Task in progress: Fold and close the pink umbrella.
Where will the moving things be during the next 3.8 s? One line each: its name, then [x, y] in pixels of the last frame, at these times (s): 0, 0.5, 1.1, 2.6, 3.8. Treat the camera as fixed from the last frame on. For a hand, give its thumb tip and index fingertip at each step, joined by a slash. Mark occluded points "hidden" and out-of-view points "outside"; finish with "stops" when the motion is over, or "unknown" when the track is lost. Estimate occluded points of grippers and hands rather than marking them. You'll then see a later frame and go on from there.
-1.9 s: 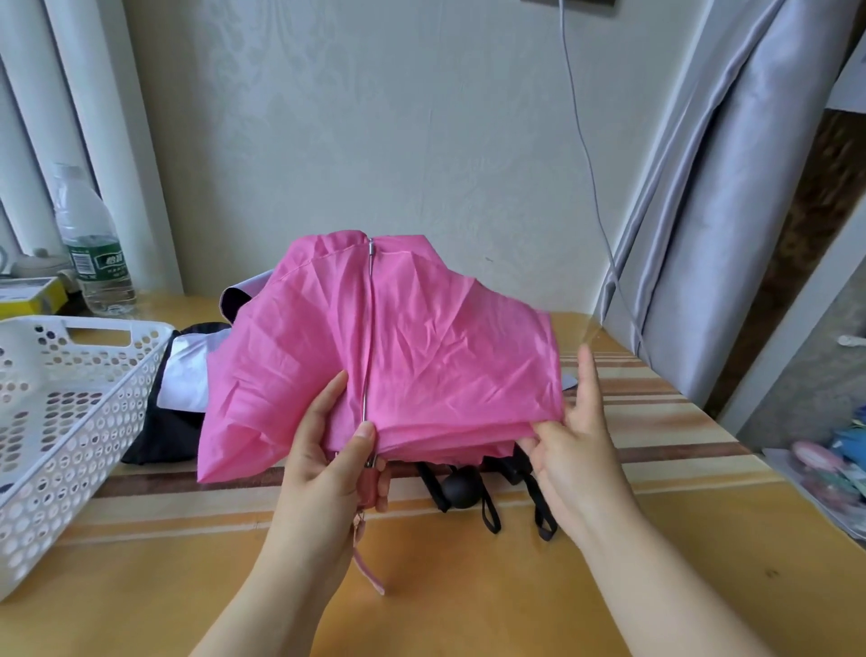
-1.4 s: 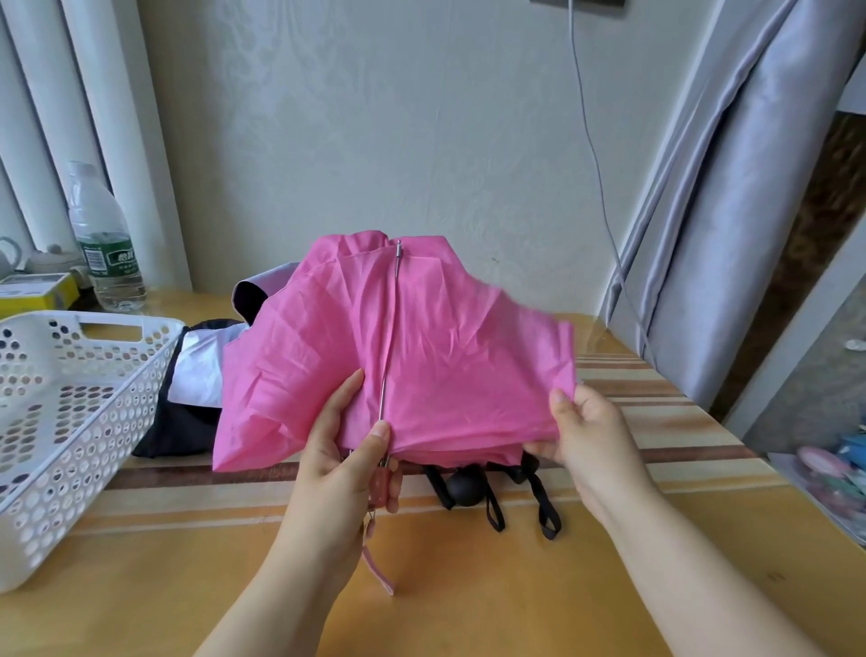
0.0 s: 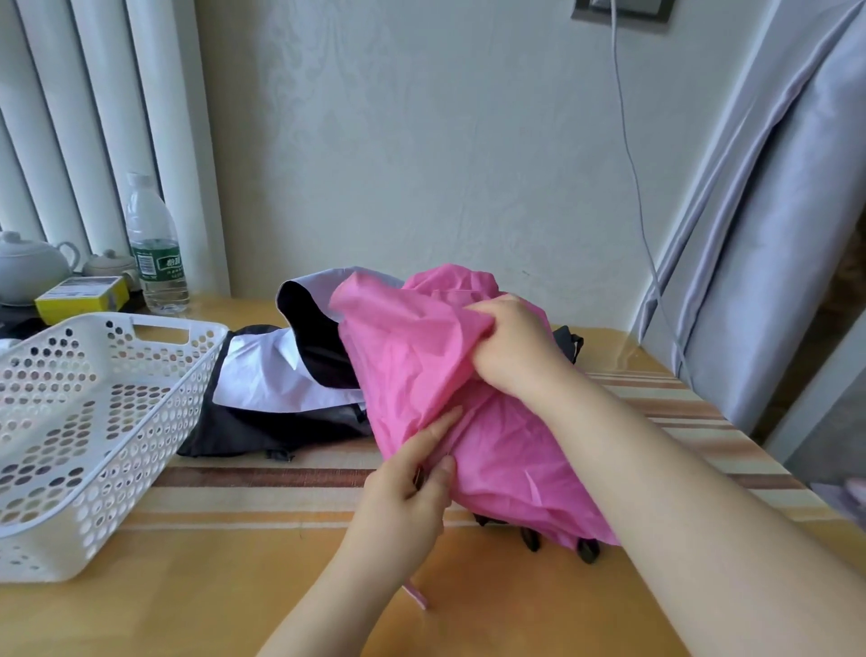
pink folding umbrella: [453, 386] [449, 362] [465, 374] [469, 357] [540, 377]
left hand: [449, 459]/[471, 414] [432, 451]/[378, 367] [434, 436]/[424, 400] [447, 450]/[431, 389] [483, 488]/[449, 394]
right hand: [469, 332]/[454, 350] [541, 365]/[508, 344] [555, 465]/[559, 404] [584, 392]/[590, 396] [546, 227]/[508, 217]

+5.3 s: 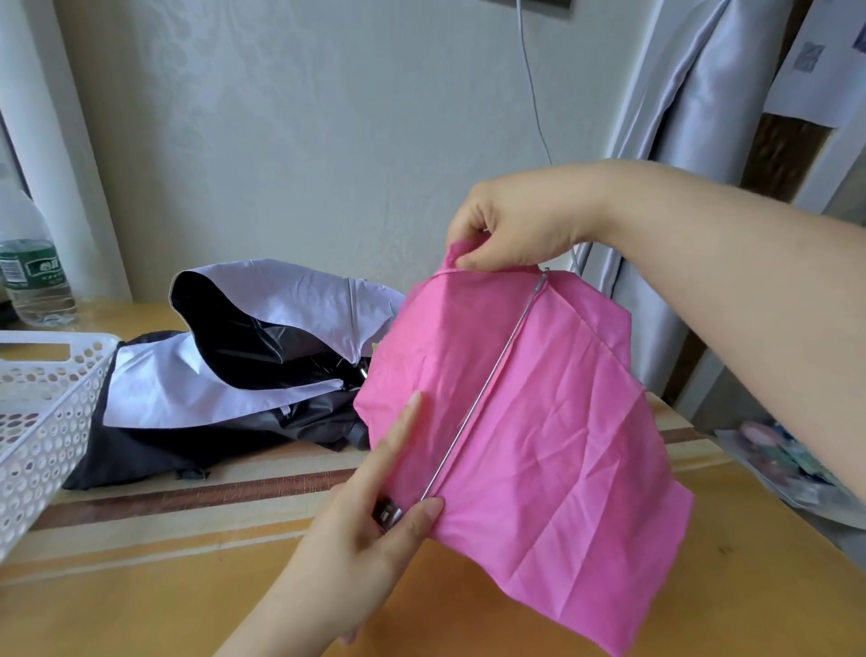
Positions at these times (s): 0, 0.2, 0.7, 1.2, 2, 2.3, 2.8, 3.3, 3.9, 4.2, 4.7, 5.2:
pink folding umbrella: [501, 420] [500, 420] [458, 394] [451, 380] [363, 344] [363, 353] [363, 332] [416, 313] [393, 332] [355, 323] [335, 350] [361, 352]
left hand: [444, 502]/[433, 413] [439, 511]/[438, 412] [415, 481]/[413, 409] [401, 474]/[386, 398] [332, 430]/[306, 372] [347, 433]/[325, 379] [376, 457]/[317, 370] [422, 444]/[366, 455] [414, 469]/[402, 480] [387, 507]/[400, 486] [390, 455]/[381, 477] [327, 416]/[359, 439]
right hand: [454, 275]/[483, 283] [407, 272]/[461, 268] [471, 272]/[489, 273] [448, 253]/[464, 255] [512, 328]/[508, 367] [494, 373]/[504, 387] [330, 373]/[394, 366] [400, 357]/[435, 343] [369, 369]/[443, 353] [301, 437]/[331, 340] [359, 358]/[359, 369] [491, 363]/[486, 367]

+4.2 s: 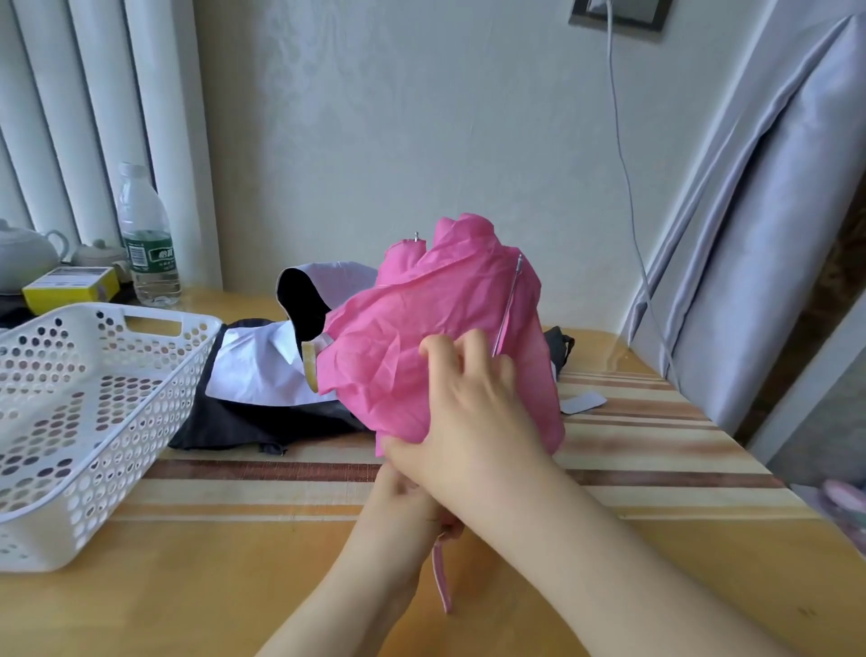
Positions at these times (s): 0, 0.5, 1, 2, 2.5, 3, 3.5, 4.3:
pink folding umbrella: [440, 325] [417, 349] [439, 354] [446, 362] [457, 360] [450, 363] [446, 344] [418, 340]
left hand: [456, 502]/[469, 484] [459, 454]/[448, 474] [408, 408]/[431, 434] [401, 447]/[421, 455] [422, 425]/[431, 450] [417, 423]/[422, 437] [407, 417]/[409, 447] [395, 414]/[385, 425]
right hand: [382, 425]/[416, 339] [438, 359]/[436, 369] [561, 377]/[556, 381] [523, 457]/[519, 458] [575, 480]/[575, 458] [572, 475]/[541, 473] [608, 452]/[574, 412] [598, 387]/[597, 333]

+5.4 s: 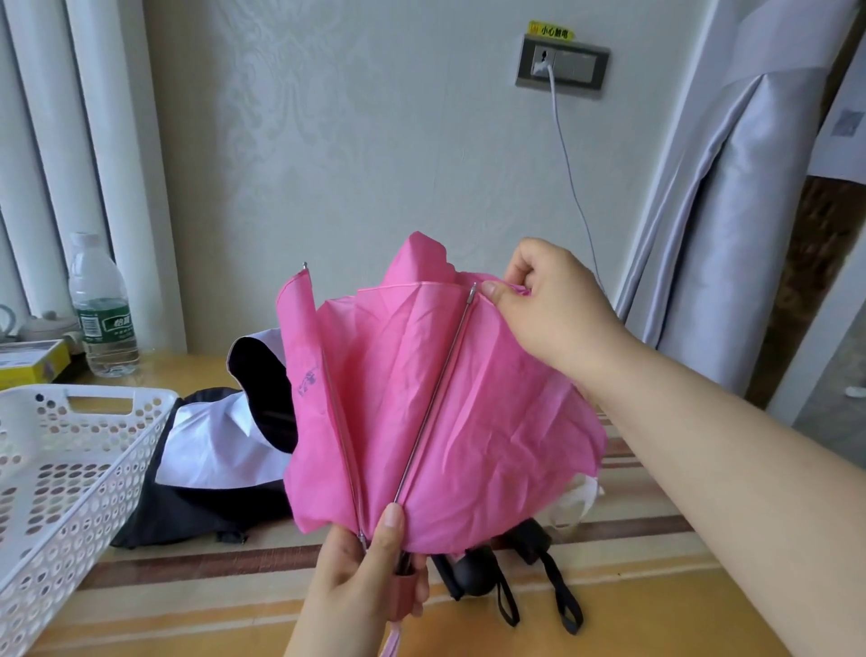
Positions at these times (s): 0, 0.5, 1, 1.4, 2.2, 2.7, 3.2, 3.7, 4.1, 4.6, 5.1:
pink folding umbrella: [419, 406] [425, 414] [433, 421] [429, 422] [387, 411] [395, 405] [392, 412] [395, 413] [404, 408] stops
left hand: [400, 520]/[404, 542] [421, 507]/[410, 553] [414, 521]/[422, 547] [410, 511]/[407, 541] [363, 489]/[370, 532] [378, 497]/[388, 532] [370, 494]/[394, 525] [342, 486]/[424, 526] [347, 490]/[442, 536] [355, 483]/[439, 535] [413, 503]/[391, 533]
right hand: [483, 278]/[512, 292] [488, 274]/[495, 275] [459, 289]/[463, 295] [463, 304]/[465, 299] [561, 369]/[550, 393] [579, 372]/[593, 385] [378, 537]/[383, 503] [458, 481]/[456, 492] [397, 534]/[378, 524] [390, 534]/[380, 523] [407, 513]/[411, 507]

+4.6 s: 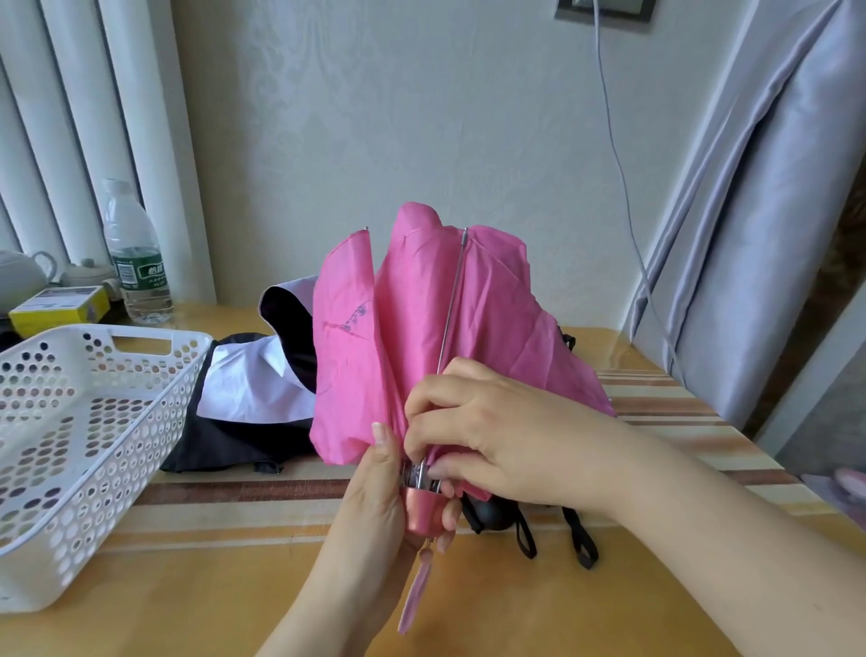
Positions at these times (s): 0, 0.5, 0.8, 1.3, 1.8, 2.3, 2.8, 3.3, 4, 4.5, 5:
pink folding umbrella: [430, 345] [431, 342] [423, 345] [435, 348] [440, 348] [450, 353] [458, 361] [455, 361] [456, 356] [461, 370] [470, 380]
left hand: [388, 415]/[467, 466] [443, 436]/[420, 464] [421, 439]/[411, 449] [452, 449]/[430, 468] [464, 450]/[455, 484] [467, 464]/[474, 448] [473, 474]/[476, 485] [447, 453]/[464, 486] [430, 441]/[435, 472] [417, 437]/[414, 471] [419, 444]/[422, 460]
right hand: [420, 464]/[410, 454] [438, 444]/[440, 440] [524, 384]/[541, 412] [547, 435]/[537, 439] [425, 391]/[500, 369] [451, 386]/[518, 352] [461, 359]/[443, 332] [505, 279]/[518, 241] [637, 261]/[589, 292] [627, 419]/[558, 382] [625, 409]/[589, 444]

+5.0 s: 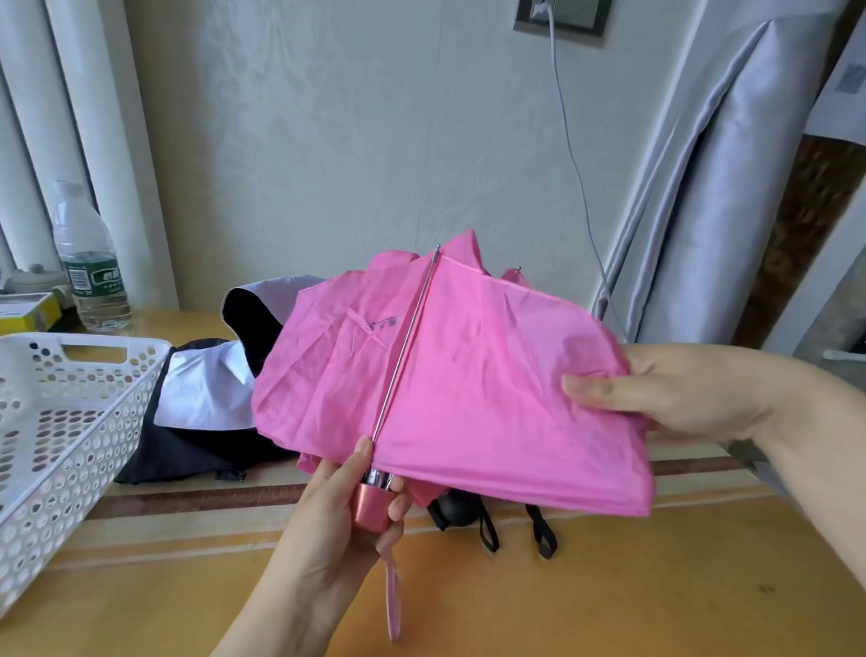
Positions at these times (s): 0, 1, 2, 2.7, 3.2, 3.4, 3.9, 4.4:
pink folding umbrella: [426, 379] [406, 364] [386, 360] [397, 355] [414, 360] [403, 358] [381, 353] [422, 348]
left hand: [378, 444]/[382, 460] [403, 442]/[414, 462] [387, 442]/[385, 442] [389, 443]/[396, 454] [408, 452]/[415, 457] [407, 452]/[418, 465] [418, 455]/[400, 489] [436, 466]/[412, 479]
right hand: [565, 402]/[539, 438] [604, 290]/[586, 304] [503, 301]/[532, 267] [503, 234]/[481, 241] [466, 254]/[476, 257] [463, 248]/[486, 255] [375, 374]/[425, 404] [419, 374]/[449, 397]

